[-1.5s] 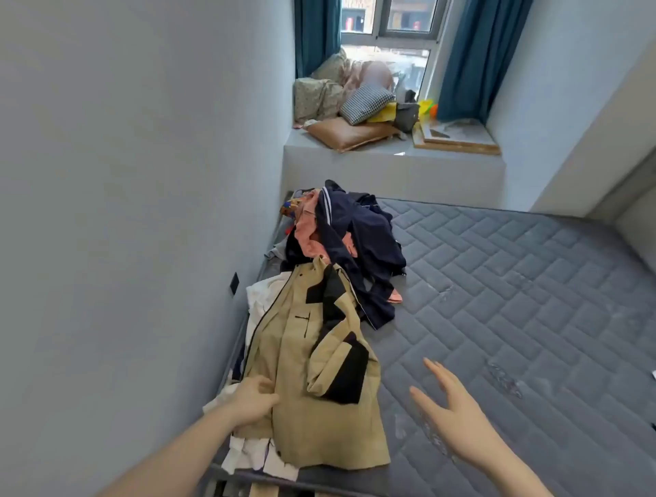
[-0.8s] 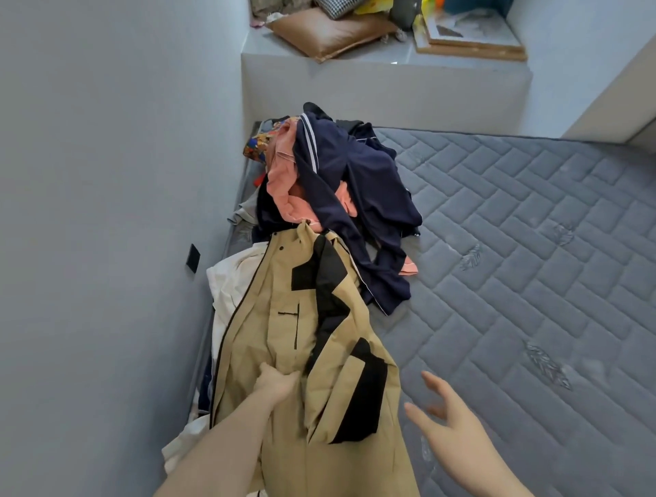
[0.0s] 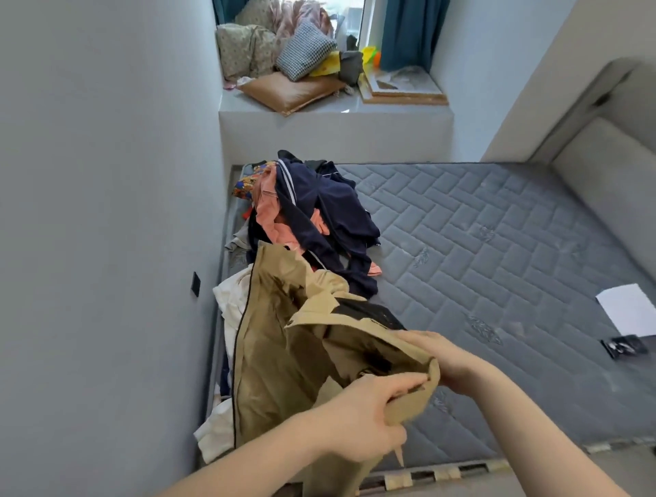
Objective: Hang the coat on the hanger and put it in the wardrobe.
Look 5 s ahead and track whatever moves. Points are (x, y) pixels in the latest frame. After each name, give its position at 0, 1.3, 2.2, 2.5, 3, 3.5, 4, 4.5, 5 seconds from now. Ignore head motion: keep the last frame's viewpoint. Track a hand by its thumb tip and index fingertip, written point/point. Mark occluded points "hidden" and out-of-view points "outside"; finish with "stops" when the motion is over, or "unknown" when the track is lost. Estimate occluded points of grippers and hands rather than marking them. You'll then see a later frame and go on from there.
khaki and black coat: (318, 364) outside outside outside hidden hidden hidden hidden hidden
left hand: (398, 420)/(427, 370) (588, 416)/(566, 421) (536, 385)/(536, 408) outside unknown
right hand: (386, 335)/(384, 348) outside outside outside unknown

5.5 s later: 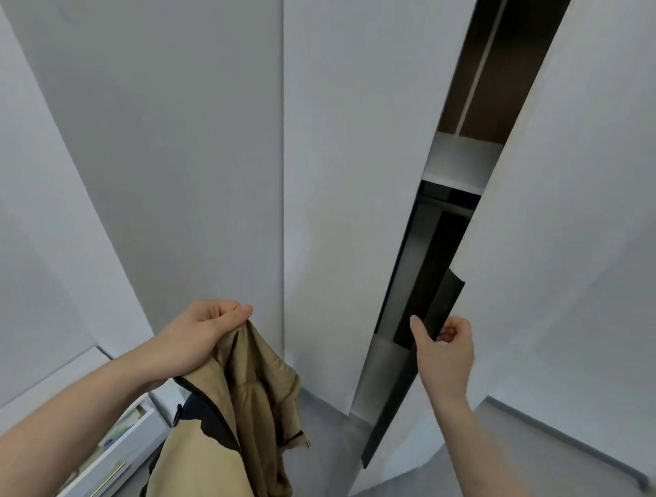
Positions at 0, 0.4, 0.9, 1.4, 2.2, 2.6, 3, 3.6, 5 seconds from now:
khaki and black coat: (231, 420) (262, 457) (313, 475) (266, 436) (180, 415) (172, 432) (178, 439) (140, 475) (287, 309)
white wardrobe door with black handle: (533, 256) (622, 318) (474, 376) stops
plain white wardrobe door: (348, 215) (348, 215) (348, 215) (348, 215) (356, 201) (331, 205) (288, 190) (229, 161) (229, 161)
left hand: (259, 302)/(227, 335) (292, 324)/(266, 357) (321, 341)/(285, 366) (272, 316)/(243, 337) (199, 322)/(168, 336) (175, 343)/(134, 358) (180, 352)/(132, 367) (162, 369)/(122, 391) (275, 237)/(262, 256)
right hand: (415, 316)/(432, 324) (515, 433)/(543, 447) (463, 426)/(526, 392) (391, 277)/(423, 257) (380, 238)/(402, 234) (337, 270)/(348, 268) (268, 279)/(282, 279) (199, 287)/(204, 290) (317, 274)/(320, 282)

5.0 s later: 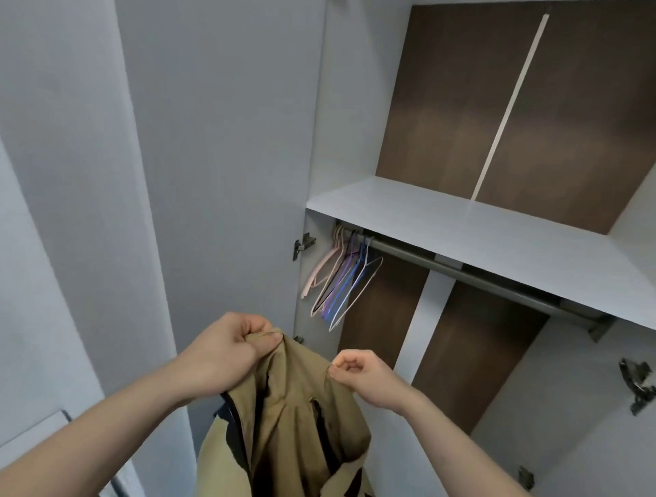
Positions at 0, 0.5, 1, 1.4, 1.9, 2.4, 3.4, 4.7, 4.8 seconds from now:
khaki and black coat: (287, 425) (305, 348) (308, 333) (315, 349) (251, 491) outside outside outside outside
white hanger: (357, 287) (362, 284) (363, 286) (381, 296) (371, 380) outside outside outside outside
left hand: (280, 332)/(262, 358) (303, 294)/(296, 306) (290, 287)/(287, 299) (299, 301)/(289, 320) (264, 372)/(252, 393) (184, 475)/outside outside (125, 356)/(53, 439) (133, 404)/(102, 453)
right hand: (326, 369)/(329, 378) (352, 294)/(353, 297) (356, 289)/(352, 288) (375, 302)/(370, 301) (363, 419)/(363, 415) outside outside outside outside

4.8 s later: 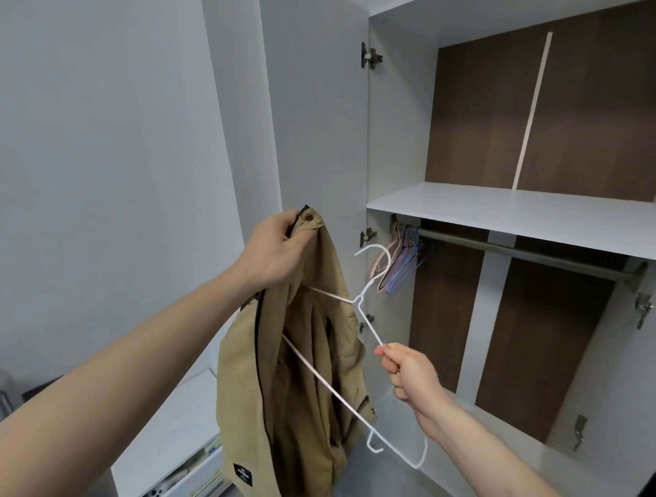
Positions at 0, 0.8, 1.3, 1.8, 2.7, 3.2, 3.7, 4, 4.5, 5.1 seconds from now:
khaki and black coat: (292, 369) (349, 354) (330, 362) (307, 362) (309, 328) (312, 353) (340, 369) (345, 368) (358, 363) (378, 363)
white hanger: (354, 343) (410, 322) (414, 309) (352, 320) (320, 198) (335, 229) (332, 257) (347, 252) (380, 259) (408, 284)
left hand: (313, 223)/(303, 242) (366, 262)/(346, 246) (350, 245)/(319, 249) (281, 257)/(250, 260) (268, 234)/(257, 249) (280, 260)/(276, 271) (363, 333)/(313, 279) (334, 308)/(330, 317) (361, 302)/(343, 331) (379, 336)/(381, 315)
right hand: (384, 349)/(377, 359) (435, 310)/(427, 343) (414, 411)/(420, 399) (432, 302)/(430, 306) (369, 250)/(370, 236) (392, 290)/(377, 297) (392, 309)/(381, 316) (401, 316)/(396, 332) (420, 332)/(407, 334) (446, 368)/(435, 380)

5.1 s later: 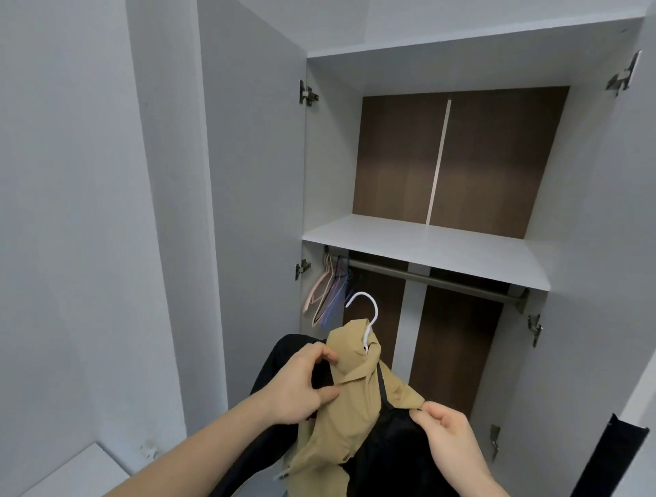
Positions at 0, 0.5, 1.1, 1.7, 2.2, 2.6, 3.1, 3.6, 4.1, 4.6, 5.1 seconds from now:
khaki and black coat: (348, 425) (408, 411) (451, 388) (469, 381) (469, 387) (469, 385) (465, 379) (440, 315) stops
white hanger: (368, 328) (444, 325) (484, 301) (500, 295) (503, 304) (500, 306) (499, 305) (499, 305) (499, 305) hidden hidden
blue hanger: (337, 297) (337, 297) (337, 297) (337, 297) (337, 297) (337, 297) (337, 297) (337, 297) (337, 297) (339, 284) (338, 290)
left hand: (338, 387)/(338, 363) (355, 317)/(358, 299) (388, 260)/(395, 236) (391, 264)/(402, 246) (391, 266)/(405, 246) (390, 268)/(405, 245) (390, 271)/(405, 246) (375, 301)/(390, 276) (298, 329)/(305, 313) (294, 318)/(298, 297) (306, 318)/(307, 300)
right hand: (410, 415)/(402, 432) (462, 399)/(449, 409) (476, 353)/(473, 351) (499, 332)/(494, 332) (498, 338)/(504, 343) (492, 351)/(499, 356) (478, 362)/(490, 352) (410, 337)/(412, 322) (337, 325)/(341, 317) (328, 301)/(329, 306) (328, 303)/(330, 304)

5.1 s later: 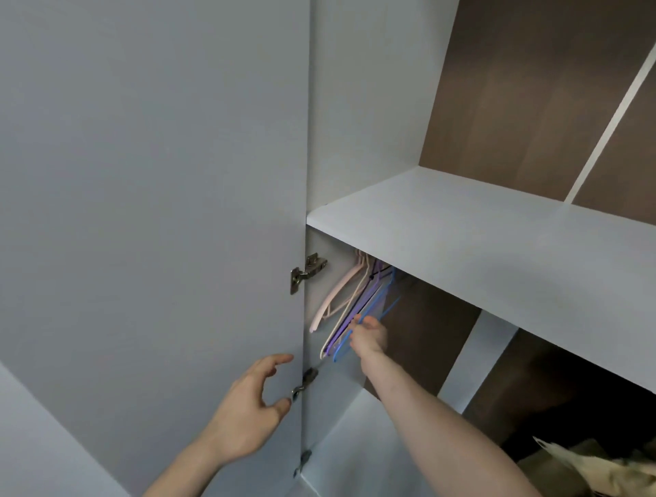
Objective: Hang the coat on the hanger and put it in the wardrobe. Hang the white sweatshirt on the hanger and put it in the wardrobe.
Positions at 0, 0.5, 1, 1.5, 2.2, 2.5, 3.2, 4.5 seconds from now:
blue hanger: (367, 313) (388, 346) outside hidden hidden hidden hidden hidden
left hand: (283, 401)/(292, 359) (278, 443)/(290, 402) outside unknown
right hand: (350, 325)/(351, 331) (367, 380)/(365, 373) outside outside unknown

